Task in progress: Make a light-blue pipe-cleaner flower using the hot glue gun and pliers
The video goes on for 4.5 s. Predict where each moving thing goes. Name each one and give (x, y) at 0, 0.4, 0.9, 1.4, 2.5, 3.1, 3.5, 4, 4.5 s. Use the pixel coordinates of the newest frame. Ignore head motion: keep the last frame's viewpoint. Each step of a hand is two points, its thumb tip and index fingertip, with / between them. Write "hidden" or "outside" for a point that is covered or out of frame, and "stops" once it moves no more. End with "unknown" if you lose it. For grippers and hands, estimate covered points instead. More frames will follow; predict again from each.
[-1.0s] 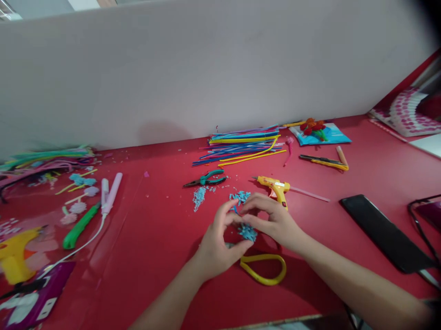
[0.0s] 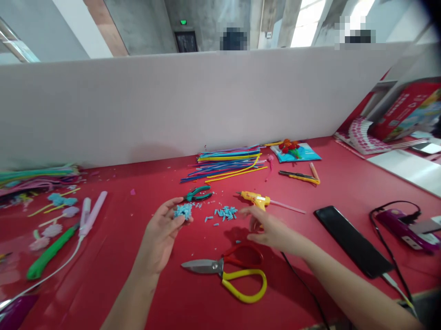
light-blue pipe-cleaner flower: (183, 212) (186, 220) (170, 209) (169, 221) (167, 219) (193, 225) (213, 218) (219, 208) (211, 219)
teal-handled needle-nose pliers: (192, 195) (192, 195) (191, 197) (189, 185) (228, 262) stops
left hand: (186, 215)/(182, 201) (187, 225)/(184, 209) (162, 213)/(168, 199) (160, 223)/(171, 207) (157, 220)/(174, 206) (183, 225)/(195, 212) (207, 235)/(210, 213) (205, 221)/(209, 224) (211, 229)/(210, 230)
right hand: (249, 233)/(249, 225) (251, 212)/(253, 217) (212, 208)/(211, 200) (193, 191)/(194, 183) (240, 238)/(240, 241) (221, 228)/(220, 227) (215, 236)/(217, 243) (218, 228)/(225, 237) (219, 237)/(219, 241)

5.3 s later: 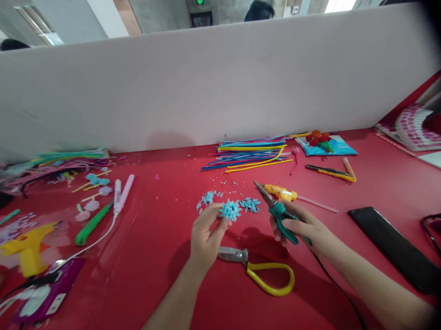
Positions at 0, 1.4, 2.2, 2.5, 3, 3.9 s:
light-blue pipe-cleaner flower: (230, 211) (251, 222) (239, 201) (235, 207) (233, 209) (236, 214)
teal-handled needle-nose pliers: (277, 210) (267, 207) (289, 215) (287, 218) (281, 220) (289, 222)
left hand: (226, 218)/(230, 221) (249, 232)/(247, 211) (241, 214)/(232, 194) (235, 213)/(229, 198) (232, 219)/(226, 204) (235, 221)/(230, 206)
right hand: (281, 222)/(276, 217) (257, 226)/(254, 219) (293, 230)/(288, 226) (291, 232)/(283, 222) (287, 234)/(279, 226) (298, 238)/(293, 235)

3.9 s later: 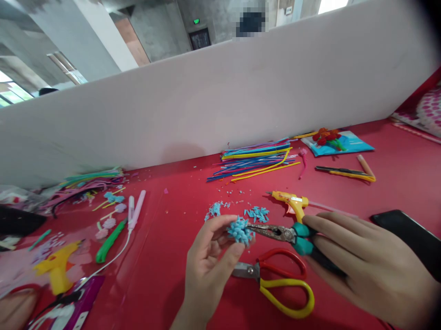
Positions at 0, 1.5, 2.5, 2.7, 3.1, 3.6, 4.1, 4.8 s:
light-blue pipe-cleaner flower: (240, 231) (236, 233) (234, 231) (236, 233) (235, 234) (236, 233) (230, 228) (234, 240)
teal-handled needle-nose pliers: (298, 238) (293, 238) (297, 240) (297, 239) (294, 239) (297, 238) (297, 234) (295, 247)
left hand: (240, 240)/(234, 223) (235, 238)/(233, 226) (229, 233)/(231, 219) (230, 235)/(232, 220) (229, 235)/(232, 221) (232, 236)/(233, 223) (224, 230)/(228, 218) (228, 227)/(236, 229)
right hand: (310, 255)/(305, 251) (315, 251)/(306, 248) (310, 253)/(309, 256) (309, 252)/(308, 255) (309, 251)/(305, 254) (333, 260)/(305, 249) (312, 248)/(312, 252) (317, 264)/(299, 258)

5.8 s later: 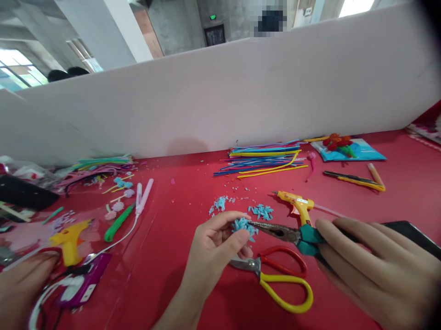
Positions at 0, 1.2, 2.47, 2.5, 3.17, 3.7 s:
right hand: (341, 261)/(313, 249) (327, 256)/(322, 265) (332, 254)/(320, 254) (330, 254)/(319, 254) (331, 256)/(321, 259) (331, 255)/(314, 249)

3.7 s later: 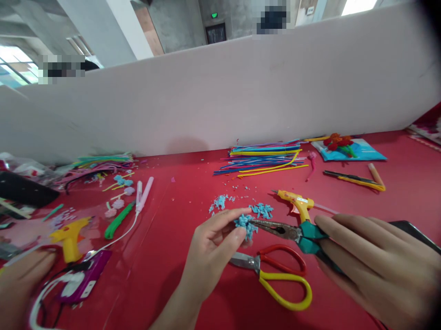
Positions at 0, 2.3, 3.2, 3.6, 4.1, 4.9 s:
light-blue pipe-cleaner flower: (245, 226) (240, 219) (245, 222) (245, 224) (240, 221) (240, 220)
teal-handled needle-nose pliers: (305, 236) (316, 226) (303, 232) (301, 233) (298, 234) (295, 234)
left hand: (244, 228)/(250, 213) (239, 223)/(239, 211) (242, 223)/(245, 213) (246, 229)/(245, 216) (246, 225)/(246, 213) (244, 223)/(245, 212)
right hand: (331, 252)/(314, 247) (330, 239)/(324, 236) (323, 247)/(310, 248) (317, 245)/(307, 249) (318, 252)/(308, 250) (309, 250)/(298, 246)

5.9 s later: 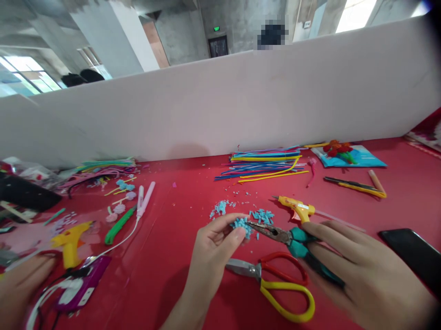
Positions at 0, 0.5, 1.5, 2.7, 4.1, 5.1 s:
light-blue pipe-cleaner flower: (241, 226) (240, 228) (243, 233) (241, 233) (243, 238) (240, 229)
teal-handled needle-nose pliers: (294, 240) (292, 238) (299, 242) (296, 244) (296, 246) (303, 237)
left hand: (245, 228)/(246, 220) (241, 226)/(245, 221) (248, 236)/(250, 225) (246, 238)/(250, 227) (245, 239)/(252, 230) (242, 232)/(246, 219)
right hand: (312, 258)/(303, 258) (317, 259)/(303, 254) (321, 261)/(309, 258) (314, 259)/(304, 258) (316, 262)/(303, 260) (322, 252)/(313, 251)

